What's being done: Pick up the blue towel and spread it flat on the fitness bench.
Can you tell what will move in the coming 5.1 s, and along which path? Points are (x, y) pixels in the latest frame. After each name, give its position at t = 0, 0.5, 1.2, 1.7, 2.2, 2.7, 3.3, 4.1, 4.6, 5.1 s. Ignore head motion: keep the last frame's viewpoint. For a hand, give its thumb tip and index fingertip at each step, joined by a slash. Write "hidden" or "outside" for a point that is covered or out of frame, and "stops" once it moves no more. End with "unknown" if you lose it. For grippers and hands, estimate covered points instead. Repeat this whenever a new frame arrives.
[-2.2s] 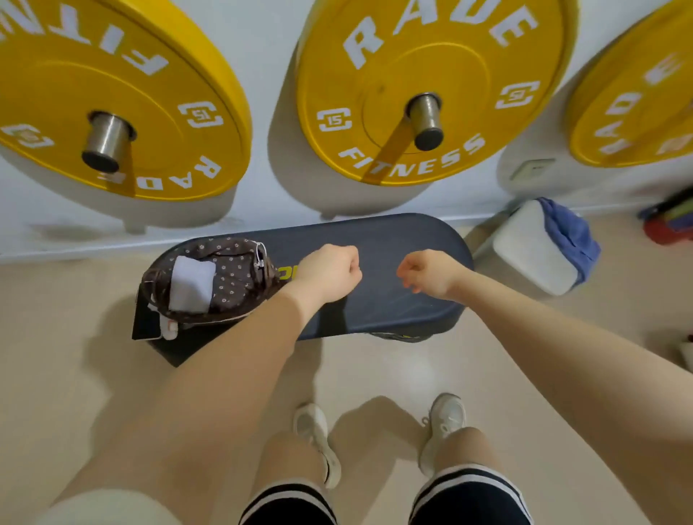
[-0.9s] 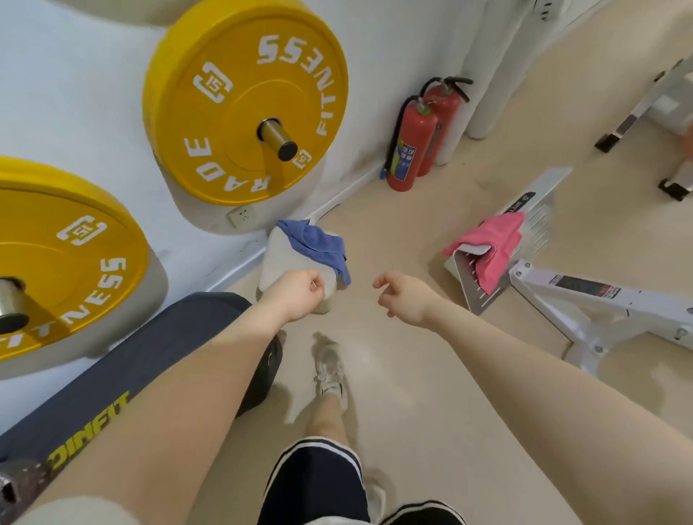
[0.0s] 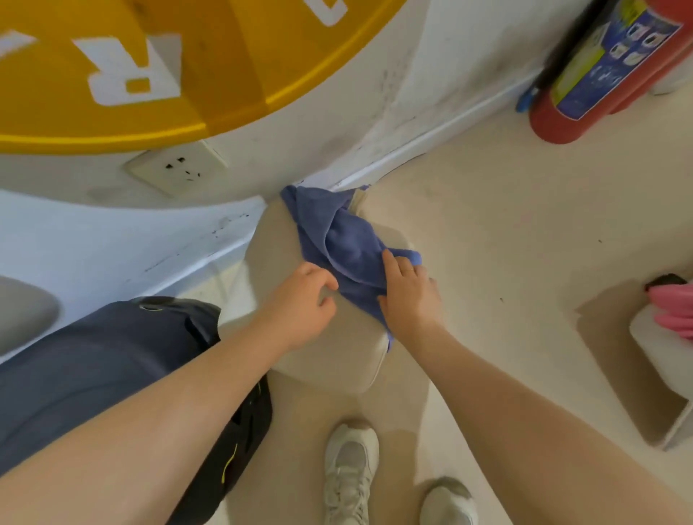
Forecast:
blue towel: (346, 247) (330, 304) hidden hidden hidden outside outside outside outside outside
left hand: (329, 290)/(335, 277) (257, 299)/(293, 286) unknown
right hand: (388, 286)/(387, 249) (387, 355)/(381, 351) unknown

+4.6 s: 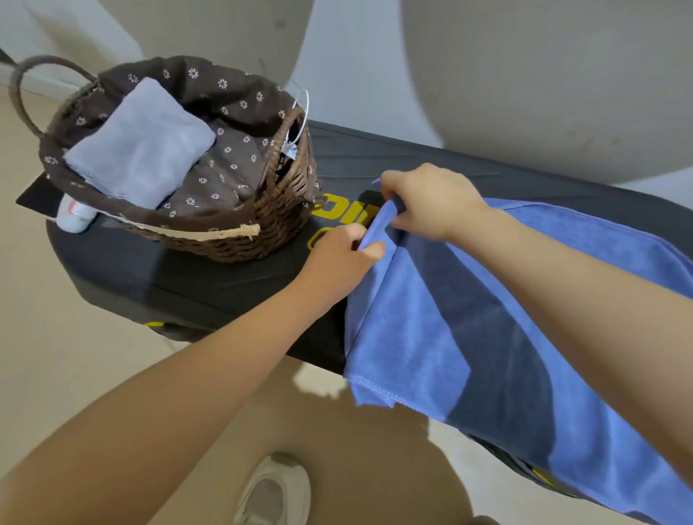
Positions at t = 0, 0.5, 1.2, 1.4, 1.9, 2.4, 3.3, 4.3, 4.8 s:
blue towel: (514, 341) (450, 327) (482, 334) (482, 334) (506, 333) (542, 310) (541, 290) (501, 322) (513, 324)
left hand: (376, 244)/(355, 254) (292, 244)/(280, 240) (429, 260)/(437, 243) (566, 273)/(573, 263) (662, 244)/(640, 241) (673, 249)/(684, 225) outside (569, 228)/(562, 219) (543, 215)/(557, 205)
right hand: (400, 208)/(392, 198) (371, 193)/(359, 142) (493, 242)/(480, 209) (669, 299)/(661, 281) outside outside outside outside outside

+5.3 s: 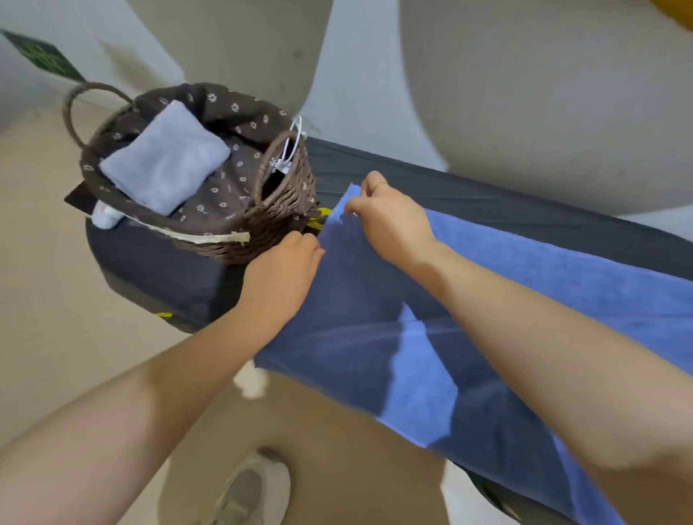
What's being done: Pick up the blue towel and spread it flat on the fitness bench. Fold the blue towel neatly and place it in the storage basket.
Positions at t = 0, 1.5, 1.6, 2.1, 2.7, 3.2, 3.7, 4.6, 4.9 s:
blue towel: (476, 341) (349, 275) (335, 269) (464, 320) (527, 329) (510, 330) (514, 340) (531, 293) (531, 296)
left hand: (320, 244)/(308, 250) (209, 157)/(186, 156) (232, 165)/(209, 161) (482, 293)/(476, 298) outside/(675, 430) (470, 212)/(473, 199) (466, 183)/(454, 191) (453, 138)/(460, 138) (465, 201)/(465, 203)
right hand: (360, 210)/(355, 217) (298, 56)/(299, 64) (297, 52)/(304, 63) (559, 205)/(552, 178) outside/(672, 255) (685, 251)/(682, 249) outside outside (657, 259)/(668, 238)

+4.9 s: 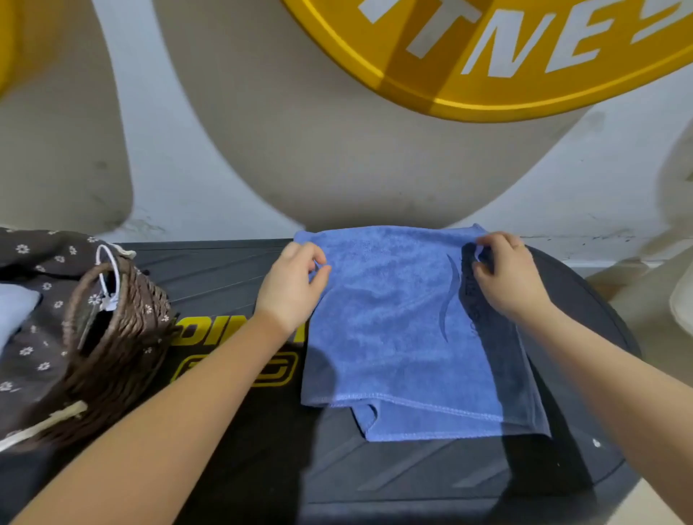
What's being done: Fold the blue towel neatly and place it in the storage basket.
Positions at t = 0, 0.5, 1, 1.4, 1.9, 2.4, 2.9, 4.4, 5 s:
blue towel: (409, 328) (408, 333) (410, 341) (395, 351) (395, 351) (396, 386) (390, 358) (384, 368) (389, 365)
left hand: (324, 265)/(324, 266) (351, 388)/(317, 338) (301, 387)/(329, 344) (268, 434)/(301, 409) (311, 466)/(298, 455) (272, 495)/(285, 502) (302, 302)/(317, 294) (364, 314)/(334, 263) (331, 465)/(334, 392)
right hand: (479, 260)/(479, 241) (497, 352)/(522, 350) (518, 385)/(529, 403) (519, 401)/(540, 429) (519, 419)/(556, 448) (553, 493)/(591, 501) (495, 288)/(511, 274) (377, 303)/(386, 261) (429, 433)/(437, 392)

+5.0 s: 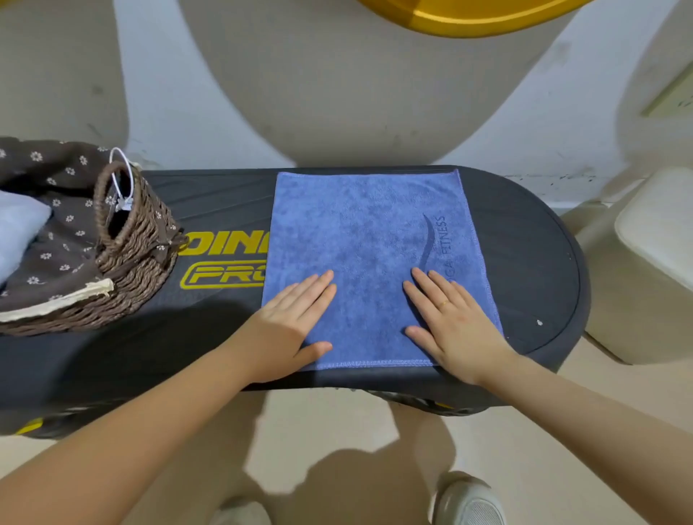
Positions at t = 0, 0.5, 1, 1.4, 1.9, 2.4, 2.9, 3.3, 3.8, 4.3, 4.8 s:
blue towel: (374, 265) (373, 269) (376, 267) (372, 247) (376, 223) (374, 215) (376, 213) (369, 214) (372, 215) (372, 216) (352, 209)
left hand: (324, 343)/(327, 290) (302, 385)/(279, 366) (264, 350)/(296, 328) (275, 255)/(276, 261) (279, 188)/(284, 194) (277, 166)/(280, 180) (289, 170)/(287, 143) (344, 220)/(334, 180) (356, 221)/(323, 176) (422, 227)/(411, 182) (370, 164)/(363, 147)
right hand: (406, 313)/(415, 292) (455, 362)/(471, 339) (488, 328)/(483, 321) (463, 267)/(468, 270) (477, 183)/(474, 207) (463, 160)/(461, 183) (480, 143)/(492, 146) (375, 204)/(385, 177) (452, 214)/(472, 201) (447, 212)/(457, 216) (376, 183)/(386, 171)

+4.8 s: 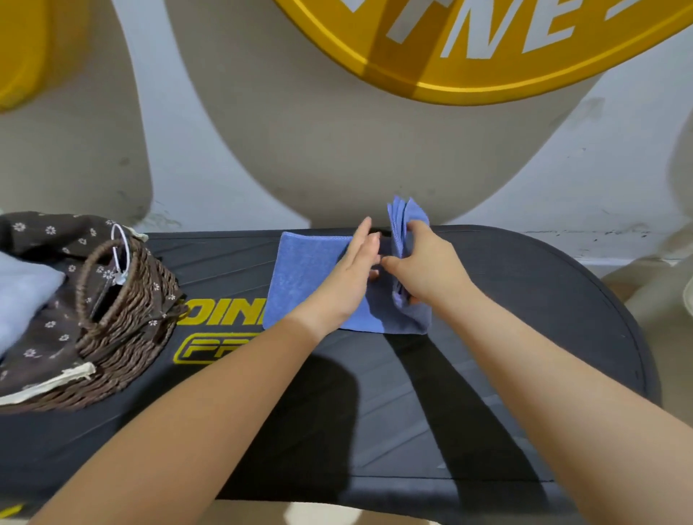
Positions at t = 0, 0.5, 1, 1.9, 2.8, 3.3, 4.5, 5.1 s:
blue towel: (357, 279) (343, 280) (344, 280) (382, 273) (385, 277) (382, 263) outside outside
left hand: (376, 233)/(370, 212) (352, 253)/(369, 249) (301, 282)/(261, 257) (408, 263)/(400, 251) (392, 356)/(384, 294) (363, 270)/(358, 239) outside outside
right hand: (383, 253)/(396, 238) (374, 266)/(359, 256) (349, 285)/(353, 250) (413, 231)/(400, 246) (431, 253)/(391, 252) (386, 314)/(378, 253) outside outside

